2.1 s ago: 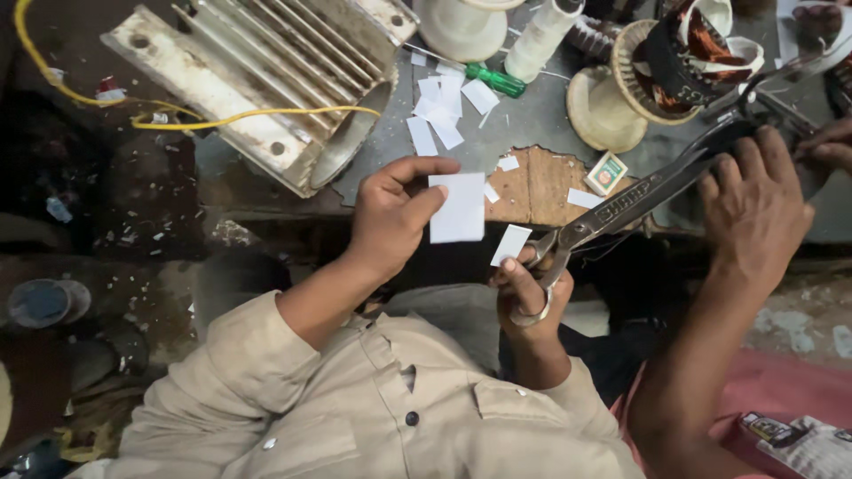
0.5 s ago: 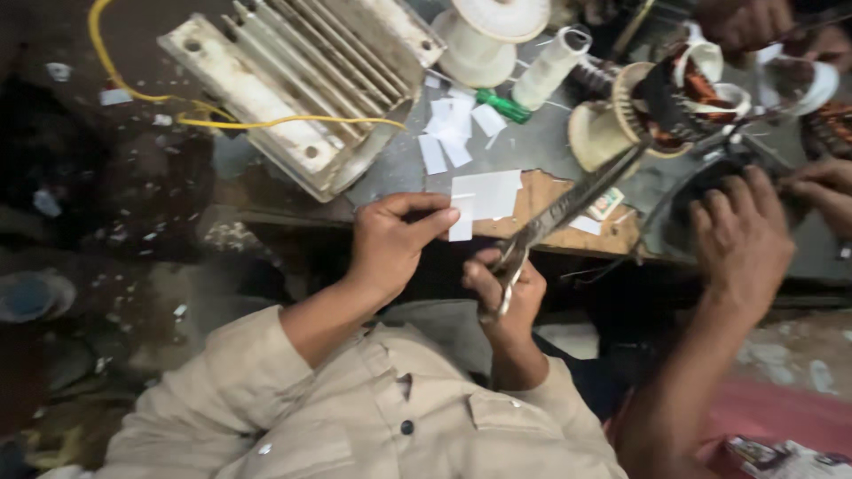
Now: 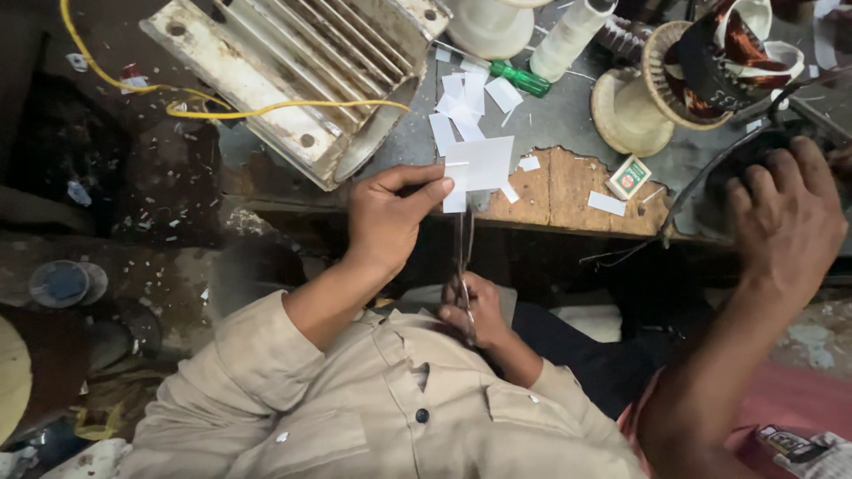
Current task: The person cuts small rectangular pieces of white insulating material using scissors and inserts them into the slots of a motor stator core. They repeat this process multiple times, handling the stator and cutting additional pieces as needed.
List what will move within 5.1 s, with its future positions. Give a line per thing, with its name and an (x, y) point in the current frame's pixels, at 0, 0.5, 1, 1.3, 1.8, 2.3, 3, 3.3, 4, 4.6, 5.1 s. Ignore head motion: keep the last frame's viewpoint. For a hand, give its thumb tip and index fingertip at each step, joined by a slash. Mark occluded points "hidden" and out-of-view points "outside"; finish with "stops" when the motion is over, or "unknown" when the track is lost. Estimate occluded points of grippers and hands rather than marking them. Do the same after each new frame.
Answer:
large metal scissors: (463, 250) (460, 238) (462, 235) (463, 236) (460, 233) (555, 215) (579, 232) (583, 229) (581, 237) (465, 234) (461, 238)
white insulation sheet: (481, 164) (481, 171) (489, 173) (490, 178) (488, 169) (504, 168) (512, 160) (502, 177) (492, 179) (470, 166) (478, 173)
small white insulation strip: (455, 189) (455, 195) (457, 196) (461, 185) (456, 186) (471, 241) (502, 257) (495, 243) (476, 201) (457, 187) (462, 191)
small white insulation strip: hidden hidden hidden hidden (459, 177) (479, 230) (449, 108) (454, 116) stops
left hand: (446, 187)/(444, 174) (447, 194)/(444, 183) (450, 191)/(447, 182) (453, 180)/(449, 166) (451, 182)/(447, 167) (473, 235)/(466, 225) (498, 169)/(484, 161) (481, 188)/(478, 183) (466, 198)/(464, 188) (451, 186)/(445, 173) (454, 191)/(448, 180)
right hand: (438, 311)/(455, 303) (427, 290)/(446, 287) (428, 281)/(442, 290) (424, 285)/(440, 291) (425, 279)/(438, 290) (483, 248)/(478, 247) (509, 265)/(508, 265) (503, 254)/(508, 252) (499, 248)/(501, 256) (425, 287)/(445, 286) (423, 280)/(443, 287)

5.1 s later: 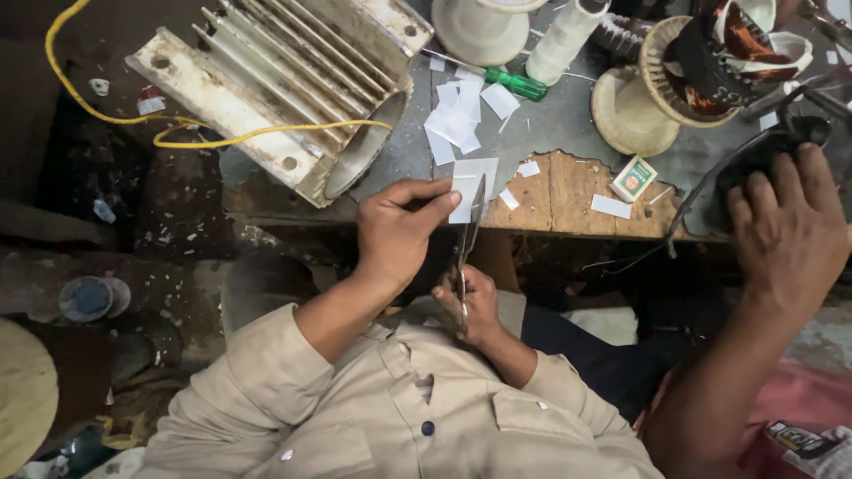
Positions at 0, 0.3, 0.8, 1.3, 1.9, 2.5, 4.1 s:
large metal scissors: (466, 246) (470, 243) (471, 245) (473, 245) (578, 196) (590, 152) (590, 152)
white insulation sheet: (478, 181) (484, 182) (495, 183) (521, 139) stops
small white insulation strip: (463, 200) (465, 199) (467, 196) (463, 195) (455, 229) (441, 279) hidden
left hand: (454, 199)/(448, 189) (459, 196)/(454, 185) (460, 196)/(454, 181) (458, 193)/(453, 167) (464, 240)/(461, 217) (428, 276)/(429, 253) unknown
right hand: (430, 289)/(451, 294) (433, 287)/(448, 297) (434, 288)/(448, 292) (436, 286)/(449, 296) (576, 245)/(588, 237) (436, 295)/(447, 272) (366, 156)/(381, 162)

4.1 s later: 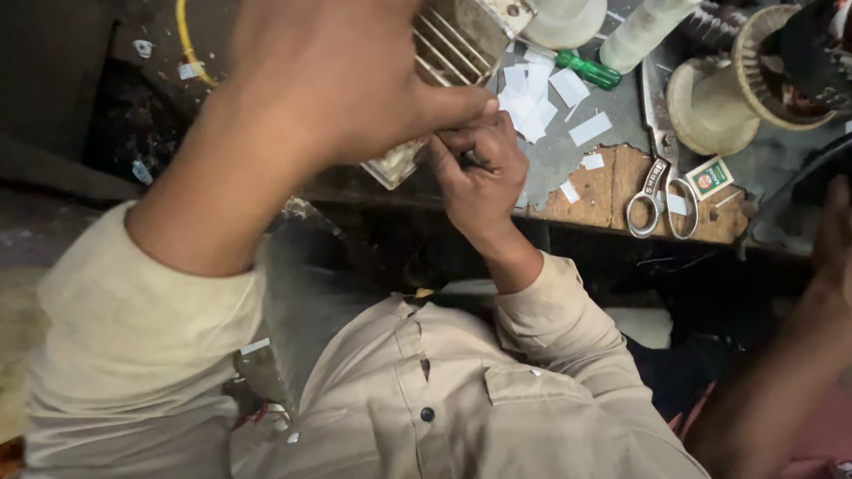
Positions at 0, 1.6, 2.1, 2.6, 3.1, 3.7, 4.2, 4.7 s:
finned motor stator housing with yellow wire: hidden hidden (415, 59) (412, 65) (361, 36) stops
small white insulation strip: hidden hidden hidden (500, 160) (509, 172) (496, 150) (474, 129) (468, 122)
right hand: (431, 137)/(446, 145) (420, 151)/(433, 134) (425, 150)/(438, 136) (489, 220)/(510, 183) (476, 218)/(493, 195) (546, 178)/(560, 175) (500, 168)/(505, 148) (468, 155)/(490, 150)

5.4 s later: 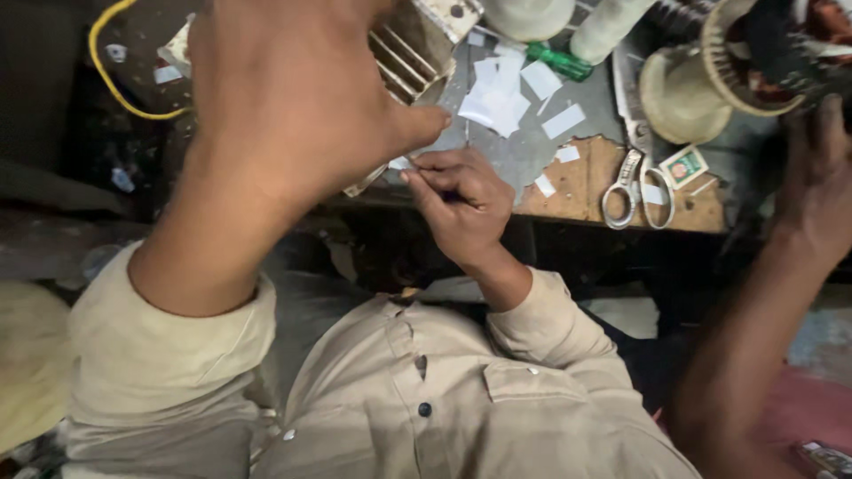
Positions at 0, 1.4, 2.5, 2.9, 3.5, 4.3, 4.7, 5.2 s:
finned motor stator housing with yellow wire: (379, 60) (384, 73) (379, 78) (377, 73) (314, 57) stops
small white insulation strip: hidden hidden hidden (505, 154) (506, 165) (444, 150) (410, 137) (373, 128)
left hand: (417, 108)/(390, 15) (413, 105)/(365, 19) (401, 97)/(363, 11) (410, 102)/(363, 15) (419, 134)/(417, 104) (395, 139)/(405, 122) (358, 172)/(393, 141) (326, 178)/(369, 155)
right hand: (409, 172)/(433, 186) (379, 163)/(399, 158) (483, 163)/(499, 123) (478, 214)/(500, 175) (522, 171)/(532, 169) (442, 171)/(449, 143) (423, 168)/(435, 169) (408, 155)/(420, 177)

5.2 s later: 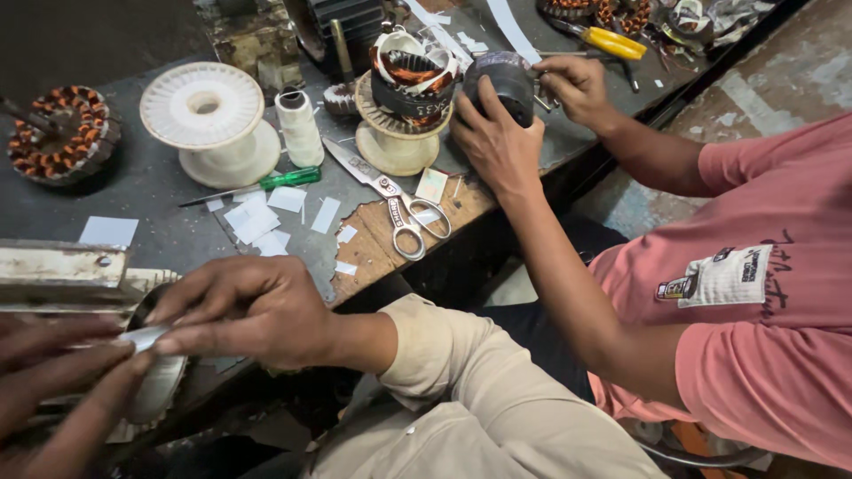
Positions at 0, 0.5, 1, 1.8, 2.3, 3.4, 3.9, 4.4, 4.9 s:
finned motor stator housing with yellow wire: (67, 313) (90, 318) (80, 324) (63, 358) (60, 361) (60, 356) (98, 307) (81, 315) (40, 308)
small white insulation strip: (144, 338) (207, 356) hidden hidden hidden hidden hidden hidden hidden
small white insulation strip: hidden (270, 250) (270, 250) (270, 250) (270, 250) (270, 250) (270, 250) (300, 290) (200, 301)
left hand: (143, 403)/(163, 358) (133, 327)/(39, 283) (111, 346)/(6, 306) (92, 388)/outside (94, 379)/outside (101, 390)/outside (128, 327)/(28, 281) (80, 329)/(64, 296) (155, 345)/(144, 332)
right hand: (182, 340)/(211, 347) (219, 362)/(245, 357) (182, 361)/(209, 349) (187, 369)/(192, 348) (186, 371)/(190, 337) (171, 334)/(196, 322) (300, 276)/(288, 249) (337, 301)/(331, 290) (260, 267)/(255, 251)

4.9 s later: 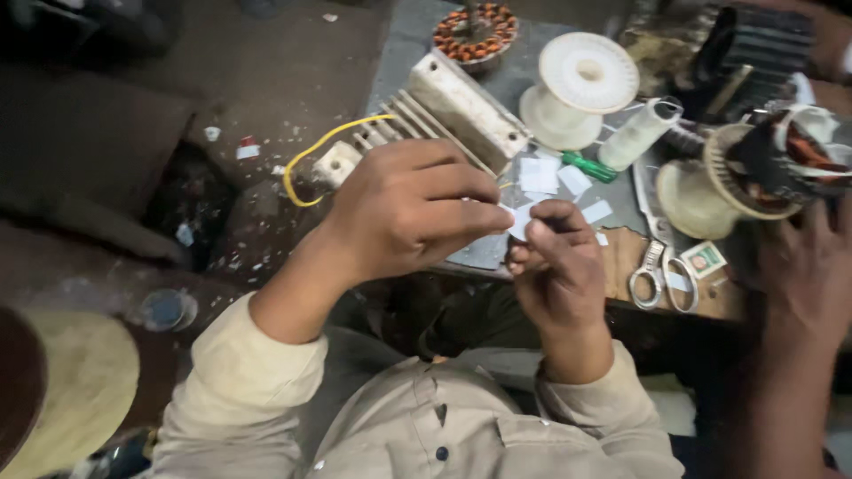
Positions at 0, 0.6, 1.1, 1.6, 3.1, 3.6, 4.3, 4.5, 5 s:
finned motor stator housing with yellow wire: (426, 140) (426, 140) (426, 140) (426, 140) (389, 187) (388, 188) (410, 171) (423, 154) (428, 139)
small white insulation strip: (520, 221) (541, 232) (517, 223) (512, 211) hidden hidden hidden hidden hidden
left hand: (484, 228)/(500, 217) (459, 227)/(465, 212) (450, 219)/(446, 206) (472, 206)/(441, 65) (434, 220)/(363, 110) (431, 224)/(361, 110) (451, 206)/(388, 86) (471, 188)/(434, 75) (496, 236)/(522, 216)
right hand: (541, 225)/(542, 210) (491, 261)/(500, 254) (460, 246)/(469, 235) (505, 224)/(514, 228) (425, 251)/(436, 246) (424, 245)/(435, 233) (502, 235)/(514, 211) (505, 274)/(530, 235) (557, 235)/(560, 218)

